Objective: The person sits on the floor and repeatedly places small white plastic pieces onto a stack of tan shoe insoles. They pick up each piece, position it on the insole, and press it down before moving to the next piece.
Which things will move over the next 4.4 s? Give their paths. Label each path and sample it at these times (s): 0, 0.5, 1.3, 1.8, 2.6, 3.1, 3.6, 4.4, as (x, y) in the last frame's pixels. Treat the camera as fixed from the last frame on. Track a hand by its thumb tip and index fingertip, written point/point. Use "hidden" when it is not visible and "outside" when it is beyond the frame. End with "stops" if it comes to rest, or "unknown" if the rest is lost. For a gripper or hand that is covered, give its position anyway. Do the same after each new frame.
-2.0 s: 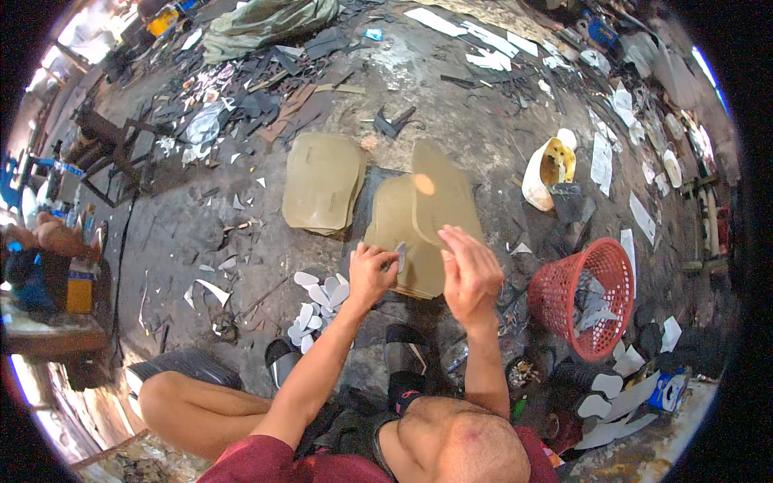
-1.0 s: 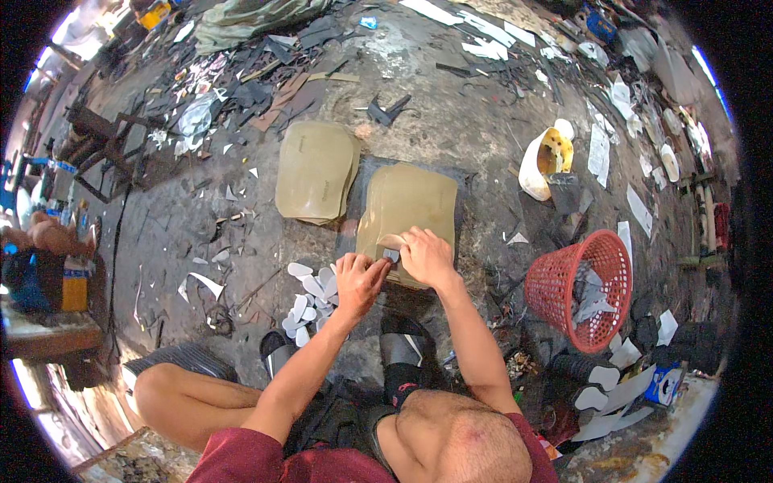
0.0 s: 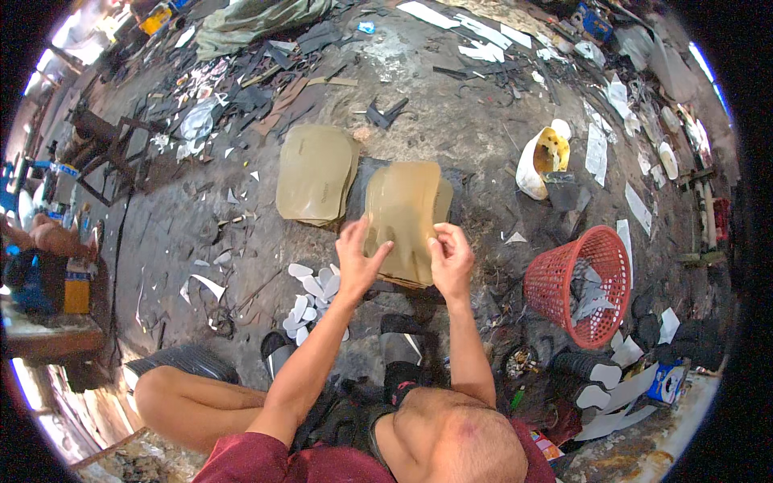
tan insole sheet: (403, 221) (404, 238) (312, 168) stops
tan insole sheet: hidden (402, 222) (402, 222) (402, 222) (401, 225) (434, 279) (404, 232) (406, 233)
small white plastic piece: hidden hidden hidden hidden hidden hidden (294, 267) (334, 274)
left hand: (389, 243)/(369, 224) (381, 246)/(396, 248) (300, 193)/(293, 194) (393, 296)/(388, 275) (395, 303)/(391, 275) (391, 300)/(388, 278) (296, 279)/(289, 262) (280, 263)/(276, 253)
right hand: (435, 239)/(443, 224) (414, 256)/(453, 221) (389, 277)/(394, 264) (436, 184)/(447, 173) (438, 184)/(444, 181) (480, 256)/(488, 251) (411, 225)/(422, 207) (329, 289)/(329, 281)

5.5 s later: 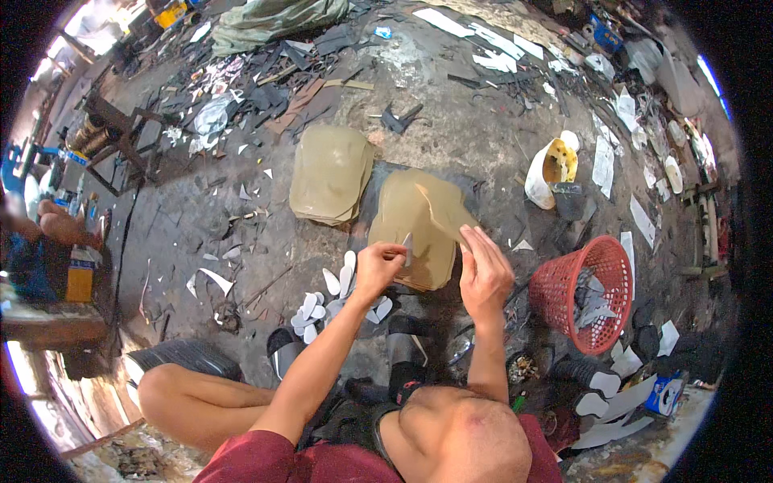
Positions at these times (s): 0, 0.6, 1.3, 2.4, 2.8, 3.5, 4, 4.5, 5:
tan insole sheet: (444, 214) (429, 212) (420, 216) (412, 243) (430, 230) (421, 228) (421, 228) (421, 228) (432, 216)
small white plastic piece: hidden hidden hidden hidden hidden (353, 272) (342, 266) (344, 242) hidden
left hand: (396, 259)/(394, 255) (398, 263)/(402, 249) (404, 272)/(397, 260) (399, 264)/(408, 271) (335, 276)/(324, 277) (355, 287)/(351, 272) (338, 276)/(331, 271) (341, 255)/(339, 245) (393, 268)/(397, 258)
right hand: (453, 260)/(454, 240) (423, 250)/(423, 241) (412, 264)/(413, 254) (427, 282)/(437, 240) (451, 219)/(467, 208) (361, 280)/(359, 270) (363, 299)/(361, 277) (400, 286)/(398, 268) (423, 261)/(422, 247)

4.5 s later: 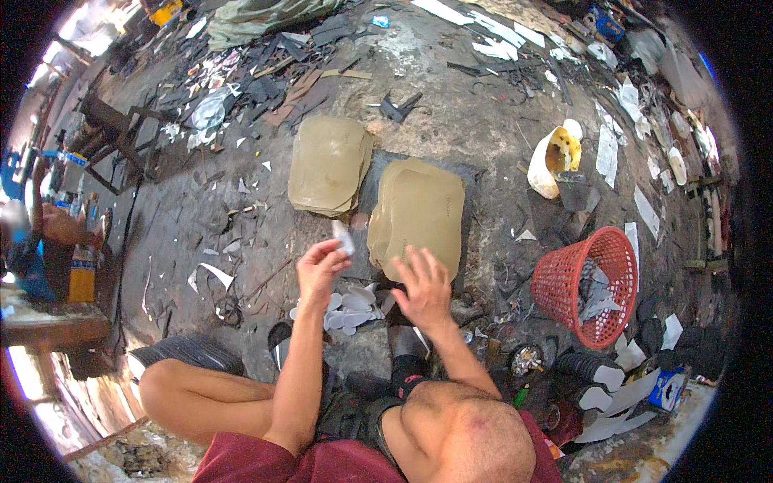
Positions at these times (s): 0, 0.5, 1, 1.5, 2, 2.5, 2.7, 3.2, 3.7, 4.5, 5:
tan insole sheet: (420, 220) (433, 210) (431, 210) (423, 209) (423, 208) (429, 209) (421, 234) (418, 217) (327, 160) stops
tan insole sheet: hidden hidden hidden hidden hidden hidden (438, 181) (438, 181) (438, 181) (490, 155) (579, 193)
left hand: (341, 252)/(339, 241) (394, 263)/(398, 253) (399, 259)/(404, 248) (406, 274)/(403, 257) (413, 268)/(405, 247) (409, 236)/(404, 227) (407, 244)/(415, 244) (400, 245)/(395, 219) (305, 185)/(307, 185) (415, 280)/(410, 258) (369, 298)/(352, 287)
right hand: (401, 282)/(399, 264) (423, 257)/(422, 242) (421, 253)/(421, 241) (418, 260)/(419, 254) (420, 261)/(420, 250) (455, 235)/(484, 207) (438, 246)/(484, 206) (442, 241)/(474, 223) (416, 261)/(421, 245) (529, 153)/(529, 154) (556, 212)/(556, 207)

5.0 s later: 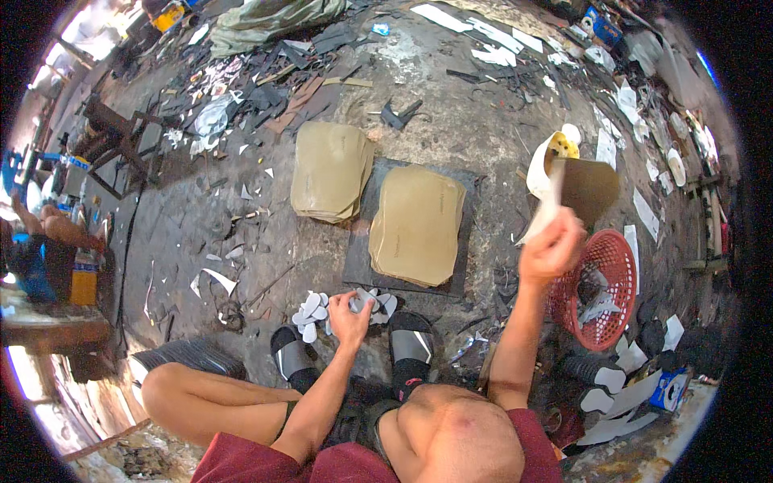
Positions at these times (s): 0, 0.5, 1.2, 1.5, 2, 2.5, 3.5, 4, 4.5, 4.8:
tan insole sheet: (576, 197) (423, 225) (423, 225) (453, 206) (430, 217) (430, 218) (426, 227) (423, 248) (439, 234) (421, 227)
small white plastic piece: (358, 303) (366, 289) (371, 277) (407, 245) hidden hidden hidden hidden hidden hidden
left hand: (371, 303)/(354, 293) (373, 292)/(367, 282) (367, 279)/(361, 267) (399, 251)/(399, 248) (394, 271)/(394, 258) (400, 265)/(399, 257) (412, 267)/(401, 242) (403, 250)/(413, 253) (343, 279)/(329, 270) (350, 286)/(340, 277)
right hand: (554, 215)/(553, 211) (383, 284)/(385, 277) (401, 276)/(406, 254) (469, 229)/(467, 219) (418, 265)/(417, 251) (417, 263)/(417, 248) (444, 248)/(465, 227) (435, 261)/(494, 221) (464, 224)/(473, 215) (385, 279)/(394, 258)

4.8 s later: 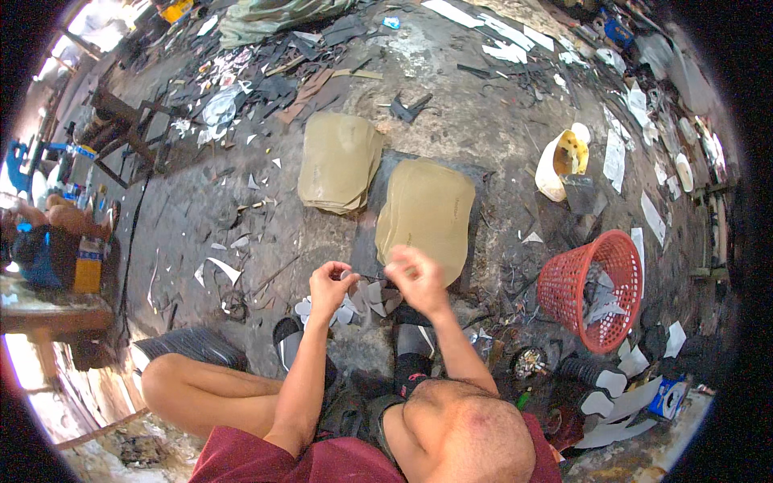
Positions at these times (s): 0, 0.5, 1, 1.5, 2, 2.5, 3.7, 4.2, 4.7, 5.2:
tan insole sheet: (429, 220) (429, 220) (429, 220) (433, 208) (440, 211) (438, 210) (435, 213) (429, 238) (425, 231) (336, 156)
small white plastic piece: (349, 277) (375, 287) (384, 268) (413, 234) hidden hidden hidden hidden hidden hidden
left hand: (355, 278)/(345, 269) (332, 256)/(324, 251) (373, 275)/(370, 269) (408, 245)/(407, 235) (405, 262)/(410, 252) (408, 262)/(409, 252) (415, 243)/(405, 224) (404, 254)/(415, 256) (415, 256)/(407, 238) (320, 177)/(321, 171)
right hand: (391, 271)/(400, 250) (375, 288)/(373, 276) (401, 266)/(405, 253) (434, 246)/(436, 228) (431, 256)/(428, 244) (428, 255)/(427, 243) (465, 239)/(489, 213) (437, 264)/(483, 227) (463, 249)/(492, 231) (417, 263)/(422, 250)

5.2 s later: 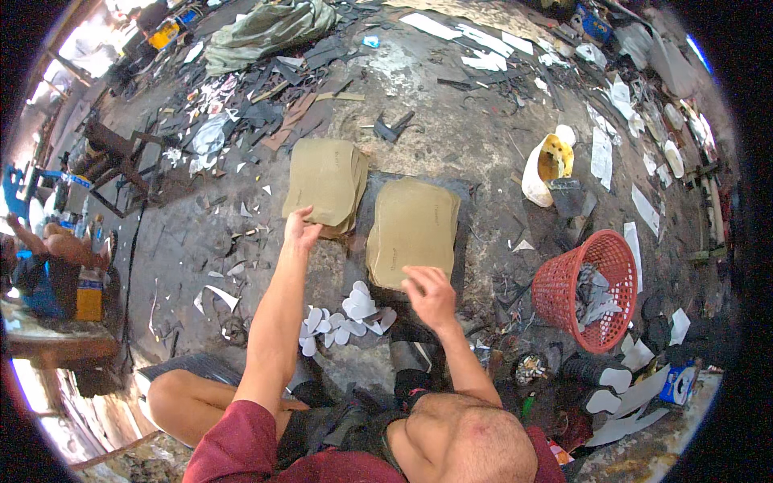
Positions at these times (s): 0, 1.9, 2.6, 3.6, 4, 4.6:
small white plastic piece: hidden (361, 316) (347, 303) (388, 262) hidden hidden
left hand: (309, 202)/(310, 196) (352, 317)/(353, 312) (338, 298)/(338, 292) (383, 276)/(375, 267) (394, 278)/(394, 268) (396, 277)/(395, 269)
right hand: (408, 281)/(412, 268) (364, 321)/(369, 314) (350, 312)/(356, 306) (434, 260)/(437, 253) (424, 278)/(419, 265) (414, 272)/(413, 259)

